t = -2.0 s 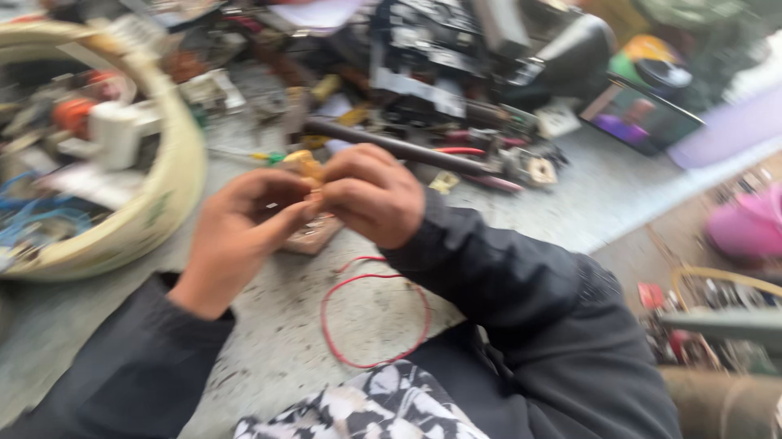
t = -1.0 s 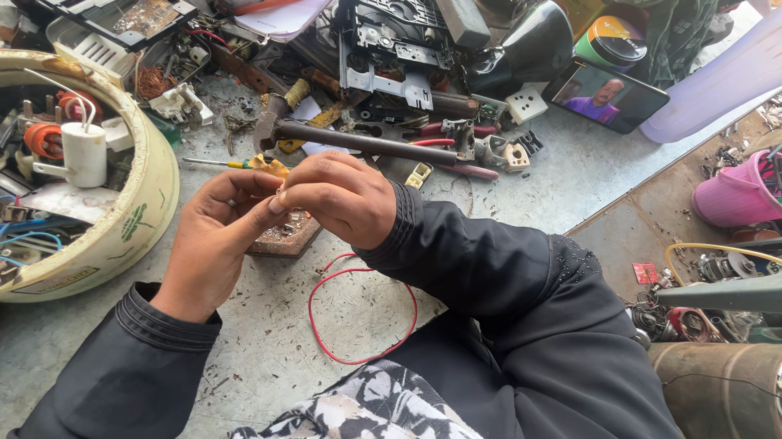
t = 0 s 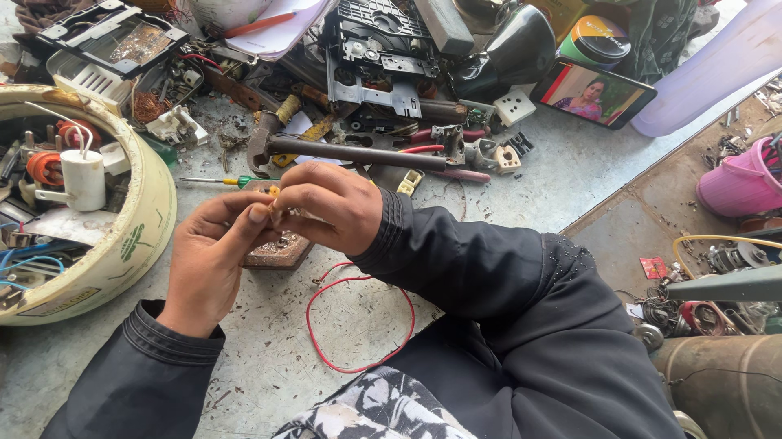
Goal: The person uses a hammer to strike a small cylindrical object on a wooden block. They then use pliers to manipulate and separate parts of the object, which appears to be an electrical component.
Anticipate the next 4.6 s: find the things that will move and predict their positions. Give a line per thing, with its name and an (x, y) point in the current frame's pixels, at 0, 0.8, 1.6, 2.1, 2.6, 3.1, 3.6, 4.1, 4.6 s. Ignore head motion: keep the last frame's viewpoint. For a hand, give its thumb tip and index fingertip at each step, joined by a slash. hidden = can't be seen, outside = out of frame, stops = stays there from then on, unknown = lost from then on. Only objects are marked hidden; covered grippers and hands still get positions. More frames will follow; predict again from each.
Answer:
small brass electrical component: (274, 195) (280, 208) (271, 199) (277, 210) (284, 204) (293, 195) (292, 189) (292, 189) (297, 196)
left hand: (256, 212)/(269, 199) (277, 224)/(276, 216) (290, 219)/(279, 187) (284, 219)/(282, 187) (299, 221)/(289, 186) (282, 214)/(291, 192) (295, 221)/(280, 190) (291, 218)/(279, 188) (285, 215)/(287, 189)
right hand: (283, 227)/(280, 203) (289, 236)/(288, 211) (295, 211)/(299, 195) (299, 219)/(299, 203) (308, 205)/(302, 195) (312, 211)/(293, 194) (316, 187)/(305, 169) (316, 189)/(303, 168) (331, 187)/(316, 176)

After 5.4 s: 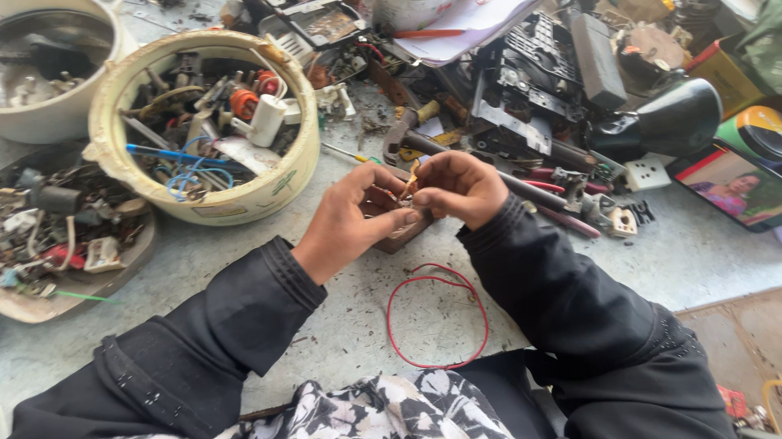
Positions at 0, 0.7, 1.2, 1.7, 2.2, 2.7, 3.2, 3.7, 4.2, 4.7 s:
small brass electrical component: (411, 182) (390, 204) (393, 195) (390, 200) (394, 196) (393, 185) (397, 170) stops
dark metal hammer: (469, 163) (469, 163) (469, 163) (469, 163) (469, 163) (458, 161) (459, 159) (475, 155) (472, 162) (505, 137)
left hand: (411, 217)/(403, 190) (397, 232)/(402, 174) (398, 226)/(401, 173) (381, 213)/(393, 184) (384, 206)/(394, 188) (385, 192)/(391, 173) (387, 175)/(390, 161) stops
right hand: (426, 193)/(423, 172) (399, 207)/(394, 190) (406, 203)/(404, 192) (404, 205)/(401, 195) (404, 208)/(401, 196) (474, 172)/(474, 156) (440, 166)/(438, 134) (472, 178)/(473, 122) (473, 184)/(460, 139) (489, 158)/(483, 118)

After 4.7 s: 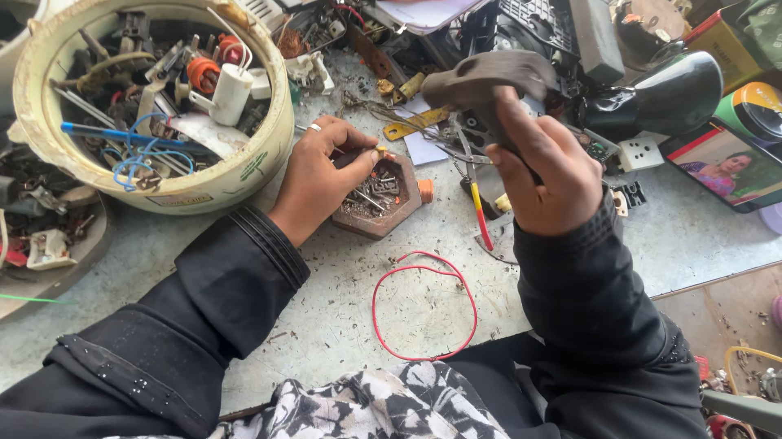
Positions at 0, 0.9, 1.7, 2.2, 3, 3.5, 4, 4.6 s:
small brass electrical component: (382, 151) (384, 156) (411, 187) (401, 188) (394, 169) (388, 178) (388, 188) (397, 196)
dark metal hammer: (507, 124) (486, 148) (478, 152) stops
pliers with yellow and red handles: (473, 183) (473, 183) hidden hidden (482, 191) (514, 123) (433, 194) (490, 182)
left hand: (373, 158)/(371, 149) (373, 164)/(373, 153) (393, 192)/(403, 178) (385, 193)/(393, 178) (380, 180)/(384, 164) (382, 189)/(391, 151) (385, 198)/(394, 178) (394, 208)/(402, 179)
right hand: (486, 146)/(481, 101) (469, 146)/(447, 112) (416, 197)/(423, 186) (410, 200)/(416, 190) (466, 212)/(490, 190) (527, 155)/(527, 152) (426, 225)/(424, 202) (478, 185)/(431, 143)

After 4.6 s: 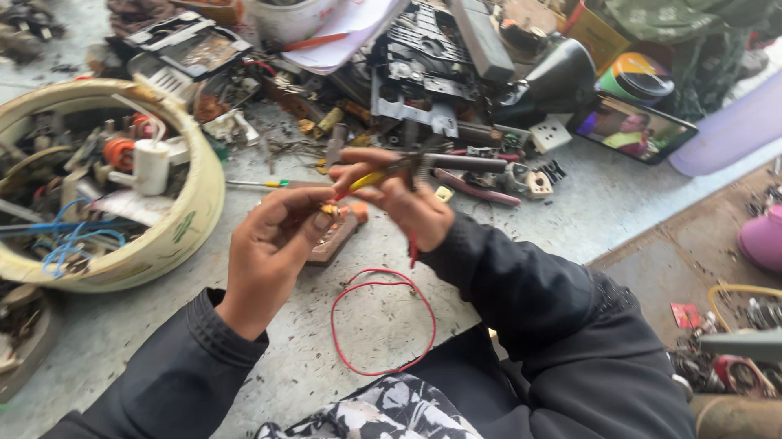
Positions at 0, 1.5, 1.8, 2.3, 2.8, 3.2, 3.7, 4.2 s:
pliers with yellow and red handles: (393, 174) (377, 192) (371, 205) (359, 219) (371, 199) stops
left hand: (327, 221)/(329, 194) (314, 213)/(312, 192) (312, 212)/(312, 191) (298, 214)/(294, 201) (301, 201)/(307, 192) (310, 207)/(325, 191) stops
right hand: (393, 182)/(349, 155) (388, 194)/(368, 171) (353, 212)/(349, 202) (346, 246)/(337, 243) (361, 207)/(359, 175) (380, 198)/(367, 164) (380, 198)/(361, 167) (371, 206)/(365, 181)

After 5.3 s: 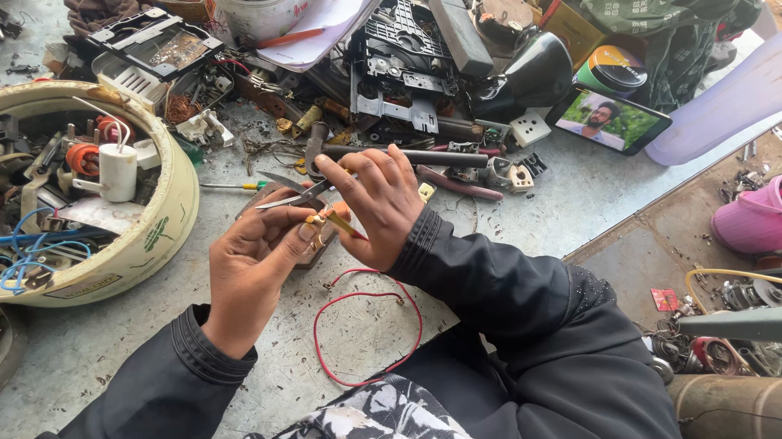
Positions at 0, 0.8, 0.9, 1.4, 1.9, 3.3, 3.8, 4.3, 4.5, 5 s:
small brass electrical component: (315, 224) (276, 193) (271, 193) (274, 200) (336, 232) (272, 188) (275, 192) (276, 206) (272, 209) (268, 210)
pliers with yellow and red handles: (320, 191) (330, 192) (331, 196) (343, 193) (325, 199) (337, 195) (341, 185) stops
left hand: (306, 232)/(309, 214) (261, 203)/(267, 185) (261, 200)/(269, 186) (261, 201)/(270, 193) (327, 242)/(334, 228) (259, 194)/(265, 178) (265, 190)/(278, 173) (261, 194)/(268, 191) (259, 197)/(267, 195) (257, 202)/(267, 195)
right hand: (339, 230)/(324, 156) (347, 211)/(336, 162) (346, 210)/(334, 170) (348, 207)/(327, 165) (331, 218)/(310, 166) (362, 204)/(341, 154) (368, 197)/(348, 148) (369, 197)/(349, 148) (367, 187)/(349, 146) (367, 175)/(354, 148)

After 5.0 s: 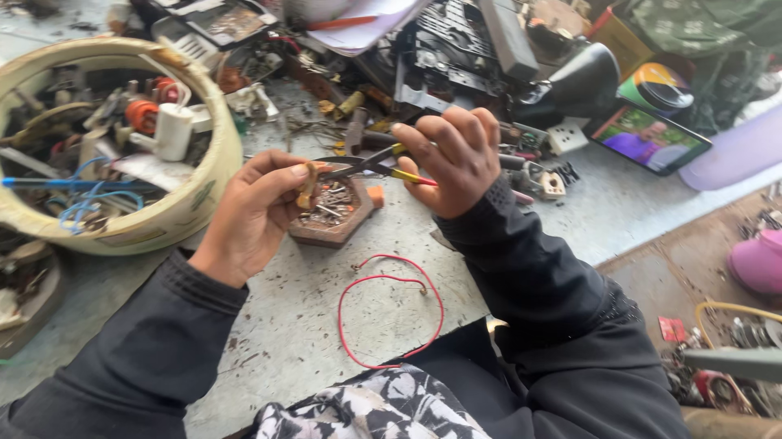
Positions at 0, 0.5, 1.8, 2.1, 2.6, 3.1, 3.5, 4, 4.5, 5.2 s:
small brass electrical component: (307, 182) (317, 180) (325, 161) (329, 160) (317, 157) (330, 173) (332, 173) (332, 178) (338, 174) (335, 180)
pliers with yellow and red handles: (376, 163) (385, 161) (389, 164) (382, 169) (382, 168) (379, 177) (374, 182) (379, 183) (379, 178) (362, 187)
left hand: (298, 172)/(307, 167) (305, 168)/(311, 164) (314, 171)/(316, 157) (317, 177)/(318, 163) (308, 169)/(310, 152) (324, 183)/(324, 162) (321, 183)/(324, 160) (328, 187)/(330, 166) (326, 187)/(327, 169) (336, 196)/(326, 186)
right hand: (407, 159)/(399, 129) (408, 158)/(402, 132) (402, 179)/(406, 141) (386, 189)/(392, 147) (381, 197)/(386, 153) (384, 203)/(383, 156) (387, 206)/(383, 164) (396, 201)/(393, 164) (383, 201)/(389, 161) (359, 220)/(370, 172)

